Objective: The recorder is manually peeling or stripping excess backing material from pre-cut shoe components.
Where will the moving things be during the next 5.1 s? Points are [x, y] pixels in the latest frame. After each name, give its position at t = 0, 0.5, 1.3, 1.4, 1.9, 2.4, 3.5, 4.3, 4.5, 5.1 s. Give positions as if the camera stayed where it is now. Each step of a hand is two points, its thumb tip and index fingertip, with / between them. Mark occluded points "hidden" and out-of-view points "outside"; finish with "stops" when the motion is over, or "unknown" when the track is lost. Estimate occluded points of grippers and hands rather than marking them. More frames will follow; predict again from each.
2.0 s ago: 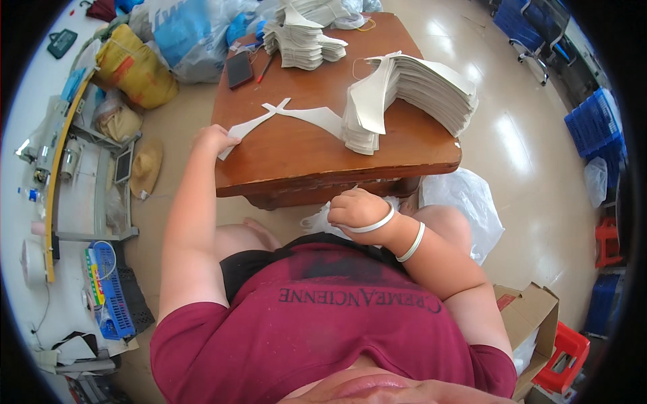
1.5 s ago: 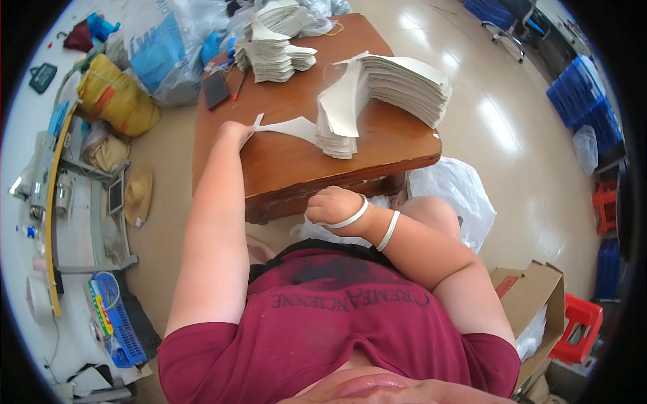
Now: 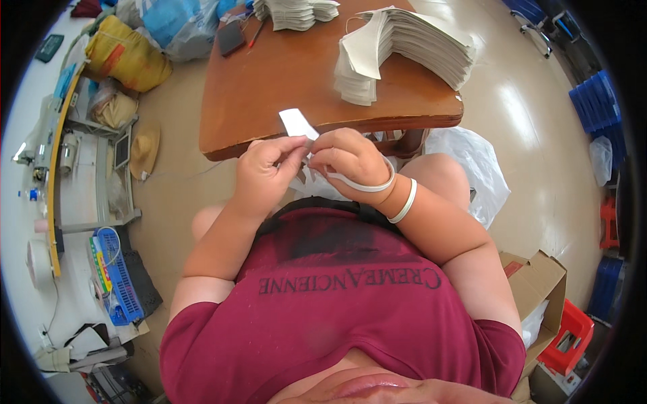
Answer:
cream cross-shaped shoe upper piece: [301, 129] [301, 122] [311, 130] [311, 133] [306, 130] [278, 145] [270, 139] [236, 76] [322, 93] [402, 74]
bunch of white backing papers: [318, 186] [322, 181] [325, 186] [326, 186] [321, 181] [308, 185] [312, 183] [356, 185] [365, 186] [415, 142]
left hand: [302, 150]/[303, 139] [305, 154]/[312, 152] [316, 154]/[319, 153] [317, 152]/[322, 152] [308, 144]/[316, 143] [257, 108]/[266, 111] [225, 112]/[238, 98] [232, 64]/[265, 76] [325, 77]/[355, 99] [378, 82]/[388, 95]
right hand: [322, 166]/[317, 162] [327, 159]/[325, 153] [328, 155]/[325, 144] [330, 153]/[326, 142] [330, 161]/[323, 146] [321, 193]/[322, 186] [337, 193]/[336, 187] [366, 169]/[368, 173] [395, 143]/[367, 147] [466, 71]/[465, 83]

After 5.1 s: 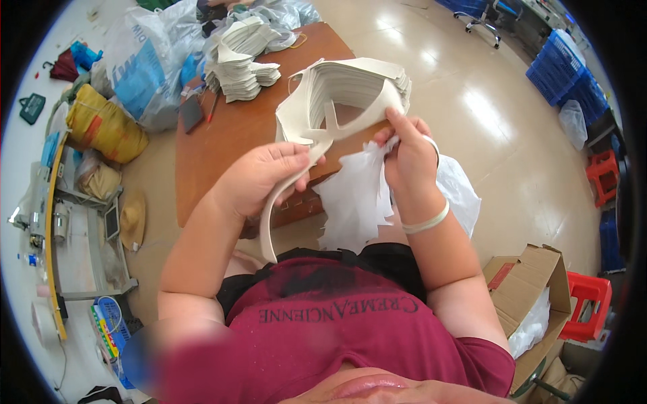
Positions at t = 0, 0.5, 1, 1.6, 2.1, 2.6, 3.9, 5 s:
cream cross-shaped shoe upper piece: [326, 137] [317, 62] [315, 69] [315, 68] [311, 80] stops
cream cross-shaped shoe upper piece: hidden hidden hidden hidden hidden [245, 310] [244, 221] [250, 241]
bunch of white backing papers: [356, 194] [355, 167] [354, 163] [361, 161] [321, 220] [279, 242] [258, 276] hidden
left hand: [304, 151]/[319, 159] [301, 74]/[303, 64] [301, 82]/[308, 74] [306, 85]/[303, 81] [187, 166]/[189, 163] [234, 338]/[237, 342] [230, 250]/[220, 220] [263, 270]/[244, 237]
right hand: [391, 110]/[394, 122] [356, 49]/[357, 59] [363, 62]/[362, 69] [368, 65]/[366, 74] [328, 211]/[341, 206] [294, 211]/[287, 210] [255, 264]/[274, 264] [255, 252]/[262, 253]

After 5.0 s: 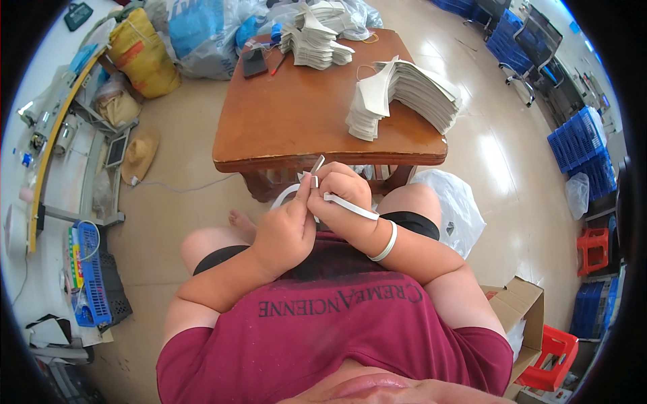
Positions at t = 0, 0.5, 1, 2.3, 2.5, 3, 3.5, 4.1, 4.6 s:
cream cross-shaped shoe upper piece: [308, 180] [306, 185] [304, 191] [309, 175] [309, 174] [300, 184] [302, 186] [240, 119] [238, 125]
cream cross-shaped shoe upper piece: hidden [314, 180] [310, 186] [314, 173] [313, 172] [303, 185] [304, 191] [400, 202] [354, 199]
bunch of white backing papers: hidden [320, 210] [320, 216] [309, 213] [309, 213] [295, 221] [350, 182] [365, 210] [355, 223]
left hand: [310, 212]/[308, 172] [293, 202]/[301, 167] [289, 211]/[304, 175] [284, 206]/[302, 175] [282, 206]/[300, 176] [285, 205]/[290, 183] [293, 198]/[297, 195] [237, 114]/[241, 113] [323, 161]/[327, 139]
right hand: [311, 190]/[321, 192] [318, 181]/[332, 188] [315, 188]/[330, 192] [308, 186]/[310, 184] [306, 184]/[308, 183] [297, 198]/[303, 199] [306, 206]/[313, 207] [412, 213]/[424, 210] [363, 211]/[381, 210]

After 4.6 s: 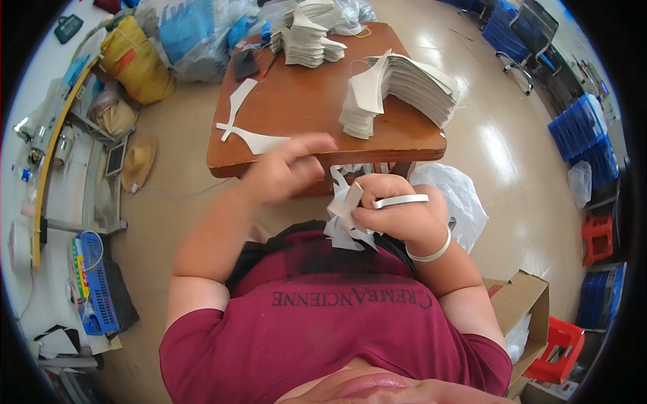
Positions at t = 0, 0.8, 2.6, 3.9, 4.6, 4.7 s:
cream cross-shaped shoe upper piece: [347, 204] [263, 195] [330, 208] [332, 203] [334, 210] [335, 210]
bunch of white backing papers: [349, 228] [316, 220] [329, 226] [332, 228] stops
left hand: [314, 165]/[319, 142] [245, 158]/[243, 154] [317, 216]/[327, 207] [323, 208]/[325, 200] [328, 220]/[328, 208] [327, 219]/[329, 209]
right hand: [357, 216]/[375, 214] [344, 233]/[341, 231] [346, 215]/[339, 205] [344, 210]/[339, 203] [345, 216]/[336, 207] [346, 215]/[337, 204]

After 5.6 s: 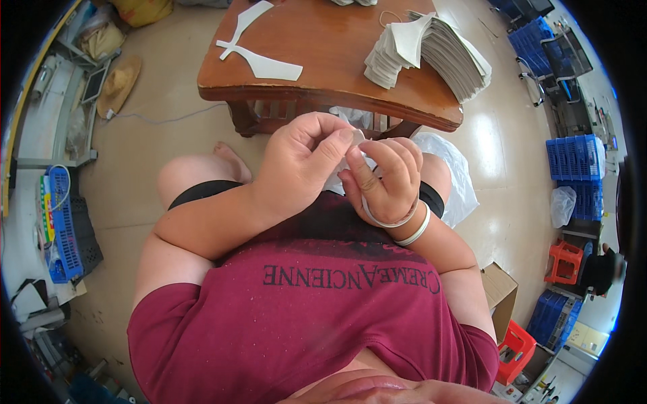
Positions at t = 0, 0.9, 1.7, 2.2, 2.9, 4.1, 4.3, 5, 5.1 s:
cream cross-shaped shoe upper piece: [357, 137] [370, 138] [375, 158] [367, 138] [362, 130] [324, 89] [276, 62] outside outside
bunch of white backing papers: [339, 180] [359, 175] [358, 173] [349, 176] [343, 173] [325, 159] [329, 162] [355, 161] [359, 165]
left hand: [344, 134]/[351, 135] [354, 147]/[361, 142] [352, 162]/[360, 156] [353, 143]/[351, 143] [348, 134]/[349, 136] [285, 51]/[295, 56] [235, 25]/[245, 25] outside outside
right hand: [344, 169]/[348, 145] [372, 159]/[372, 144] [382, 160]/[397, 126] [366, 156]/[368, 145] [364, 149]/[361, 139] [364, 174]/[368, 175] [366, 183]/[368, 183] [392, 180]/[403, 176] [380, 177]/[398, 169]

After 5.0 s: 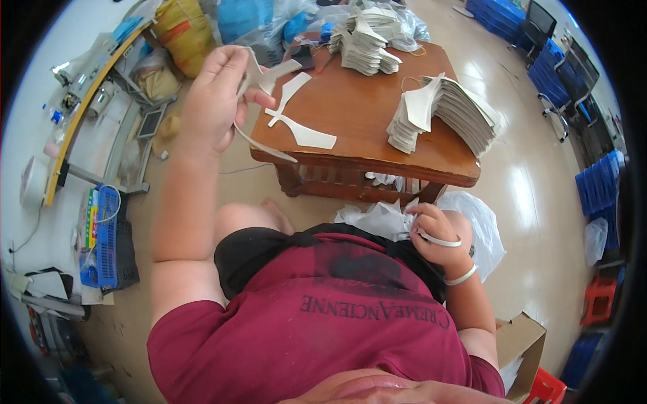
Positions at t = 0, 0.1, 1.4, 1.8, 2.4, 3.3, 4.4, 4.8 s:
cream cross-shaped shoe upper piece: [280, 116] [280, 116] [280, 116] [280, 116] [280, 116] [277, 116] [351, 188] [379, 187]
cream cross-shaped shoe upper piece: [258, 81] [287, 89] [435, 172] [451, 75] [437, 77] [433, 82] stops
bunch of white backing papers: [379, 218] [380, 221] [434, 206] [446, 173] [442, 162] [391, 197] [355, 200] [365, 209]
left hand: [238, 50]/[251, 53] [269, 54]/[287, 59] [396, 175]/[406, 171] [427, 84]/[440, 73] [422, 89]/[430, 81] [273, 111]/[261, 112] [341, 189]/[342, 180] [366, 196]/[369, 190]
right hand: [411, 234]/[421, 230] [397, 231]/[413, 223] [490, 182]/[494, 195] [501, 114]/[503, 128] [489, 101]/[493, 108] [411, 229]/[419, 223] [364, 212]/[363, 204] [374, 203]/[381, 195]

